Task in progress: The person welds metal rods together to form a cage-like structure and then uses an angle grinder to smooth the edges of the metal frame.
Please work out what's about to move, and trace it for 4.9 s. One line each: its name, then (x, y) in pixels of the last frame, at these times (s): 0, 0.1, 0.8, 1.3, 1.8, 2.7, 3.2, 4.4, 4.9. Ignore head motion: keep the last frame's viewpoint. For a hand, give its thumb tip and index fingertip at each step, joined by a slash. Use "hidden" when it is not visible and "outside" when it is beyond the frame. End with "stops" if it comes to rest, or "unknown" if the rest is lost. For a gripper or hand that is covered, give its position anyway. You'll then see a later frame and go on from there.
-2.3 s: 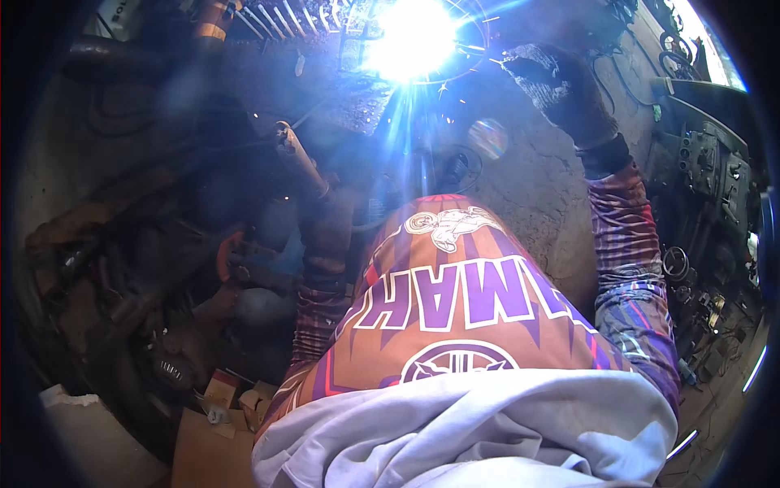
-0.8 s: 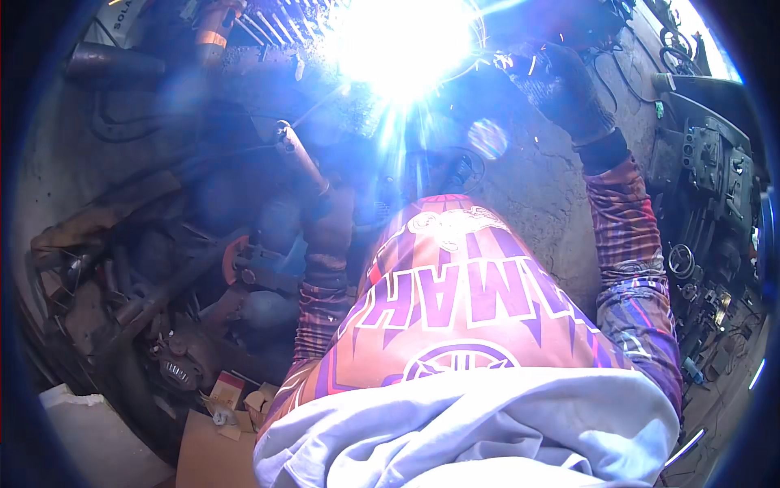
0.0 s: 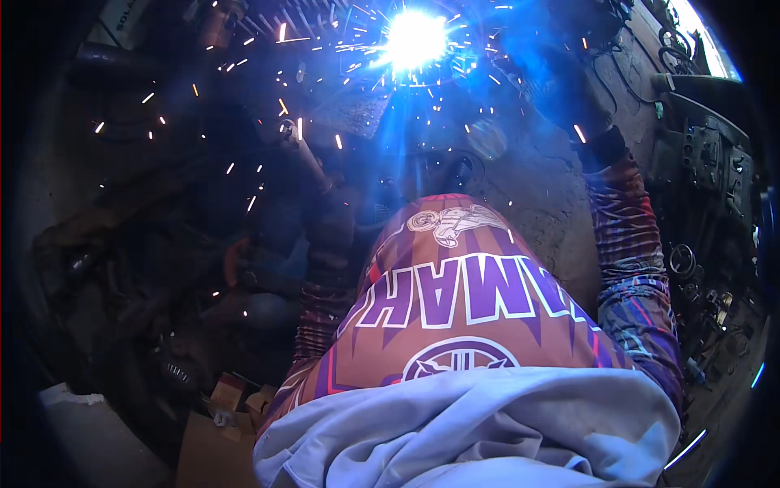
welding electrode holder with electrode: (308, 161) (309, 161) (304, 168) (305, 167) (308, 165) (283, 183) (276, 187) (285, 190) (286, 188)
left hand: (345, 186)/(336, 178) (344, 187)/(334, 178) (348, 193)/(334, 179) (349, 192)/(333, 176) (346, 186)/(332, 176) (334, 192)/(321, 188) (328, 195)/(314, 187) (325, 182)/(314, 170) (327, 181)/(311, 169)
right hand: (519, 72)/(514, 49) (514, 70)/(508, 51) (501, 65)/(494, 45) (500, 65)/(495, 45) (506, 68)/(500, 51) (499, 61)/(489, 44) (495, 61)/(491, 42) (407, 94)/(423, 57) (401, 93)/(417, 79)

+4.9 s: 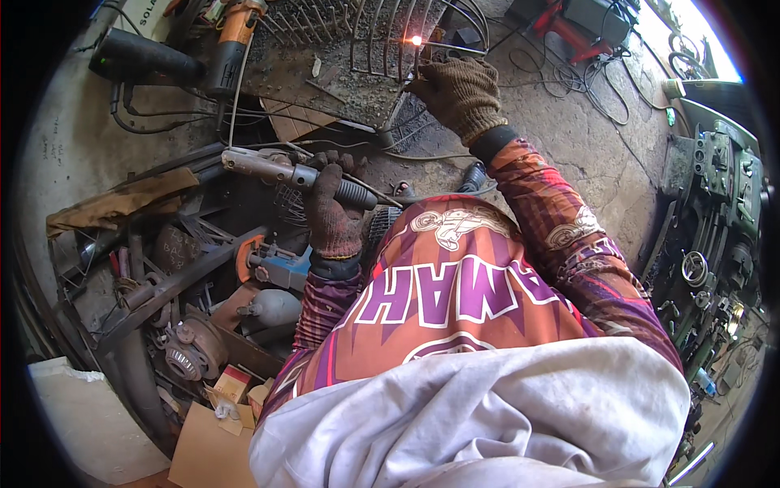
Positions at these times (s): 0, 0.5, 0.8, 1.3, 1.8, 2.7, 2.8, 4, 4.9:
welding electrode holder with electrode: (299, 176) (303, 177) (318, 156) (323, 160) (388, 190) hidden hidden hidden hidden
thin loose metal rod: (347, 176) (349, 175) (354, 148) (462, 89) outside stops
left hand: (337, 170)/(322, 159) (340, 171)/(328, 157) (365, 155)/(347, 141) (366, 149)/(345, 135) (413, 165)/(386, 156) (565, 37)/(543, 28) (558, 39)/(536, 31) (503, 105)/(493, 106) outside
right hand: (409, 89)/(425, 77) (435, 140)/(442, 106) (410, 185)/(405, 167) (491, 117)/(481, 100) outside unknown

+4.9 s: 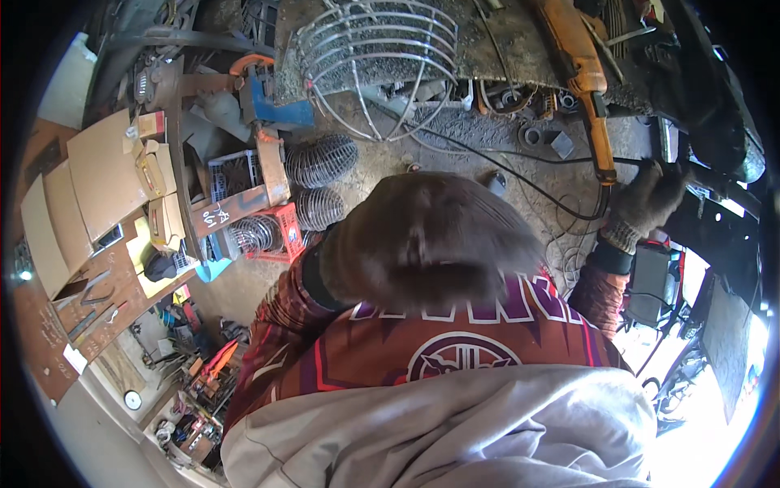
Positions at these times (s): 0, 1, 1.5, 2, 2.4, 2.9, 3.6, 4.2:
orange INGCO angle grinder with red disc: (575, 49) (573, 41) (612, 162) (387, 213) (389, 225) (415, 213) (573, 130) (568, 82)
left hand: (500, 277)/(526, 242) (502, 475)/(557, 468) (350, 259)/(398, 201) (336, 292)/(364, 258) (351, 305)/(371, 267) (357, 302)/(386, 261) (495, 217)/(500, 187) (437, 202)/(429, 198)
right hand: (653, 160)/(670, 159) (592, 130)/(579, 130) (477, 270)/(511, 246) (386, 306)/(429, 306) (365, 300)/(411, 288) (369, 281)/(412, 272) (533, 233)/(547, 211) (571, 194)/(572, 174)

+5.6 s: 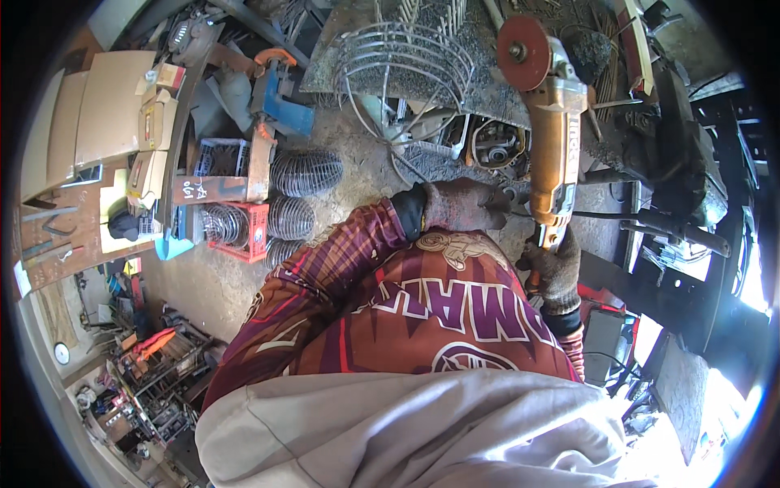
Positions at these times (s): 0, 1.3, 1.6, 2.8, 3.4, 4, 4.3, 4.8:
orange INGCO angle grinder with red disc: (555, 128) (373, 206) (364, 203) (326, 185) (340, 197) (355, 184) (424, 165) (541, 183)
left hand: (503, 224)/(504, 210) (346, 295)/(388, 274) (323, 282)/(356, 274) (291, 254)/(322, 259) (291, 260)/(322, 264) (309, 257)/(341, 254) (387, 247)/(414, 233) (488, 243)/(498, 213)
right hand: (529, 247)/(537, 228) (364, 312)/(386, 284) (344, 306)/(371, 285) (288, 278)/(329, 263) (304, 287)/(340, 276) (308, 275)/(352, 262) (379, 262)/(435, 261) (472, 257)/(493, 241)

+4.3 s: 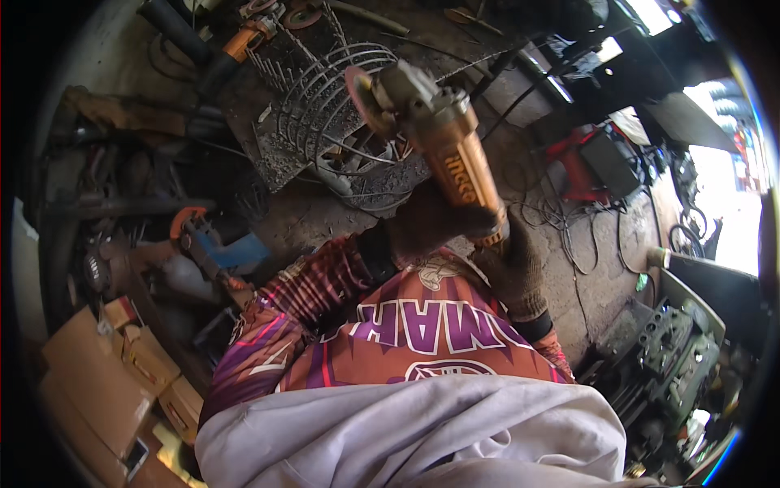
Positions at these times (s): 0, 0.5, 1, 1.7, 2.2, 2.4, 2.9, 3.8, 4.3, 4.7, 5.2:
orange INGCO angle grinder with red disc: (448, 149) (501, 98) (479, 62) (461, 48) (456, 40) (457, 38) (456, 33) (470, 26) stops
left hand: (492, 224)/(490, 200) (526, 163)/(505, 140) (450, 153)/(426, 118) (438, 149)/(426, 132) (442, 149)/(434, 131) (443, 148)/(435, 131) (444, 164)/(439, 145) (245, 166)/(229, 172) (246, 187)/(234, 185) (247, 194)/(237, 184) (257, 175)/(251, 173)
right hand: (473, 254)/(503, 213) (514, 188)/(511, 166) (511, 138)/(496, 124) (509, 107)/(488, 102) (510, 88)/(485, 85) (510, 86)/(486, 84) (501, 83)/(501, 88) (518, 74)/(525, 75) (501, 81)/(511, 63) (450, 71)/(451, 56) (445, 62)/(445, 54)

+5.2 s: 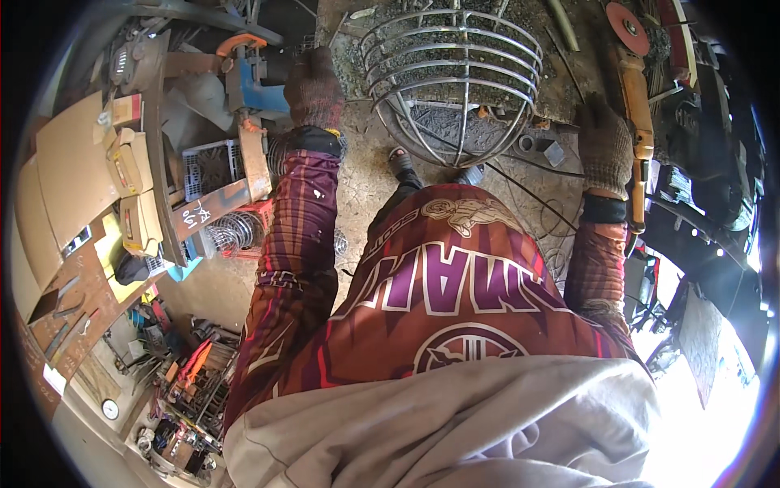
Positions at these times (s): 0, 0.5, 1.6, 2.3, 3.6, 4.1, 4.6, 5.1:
small T-shaped metal tool: hidden (340, 32) (319, 58) (369, 91) (536, 135) (536, 104) stops
left hand: (325, 60)/(321, 53) (331, 54)/(318, 53) (325, 63)/(317, 58) (361, 92)/(359, 92) (528, 176)/(535, 153) (489, 192)/(486, 168) (473, 183)/(469, 162) (463, 185)/(467, 166)
right hand: (584, 105)/(592, 97) (584, 101)/(590, 98) (548, 77)/(559, 64) (549, 79)/(557, 64) (551, 179)/(538, 141) (552, 104)/(533, 104) (545, 100)/(534, 110) (544, 99)/(535, 107)

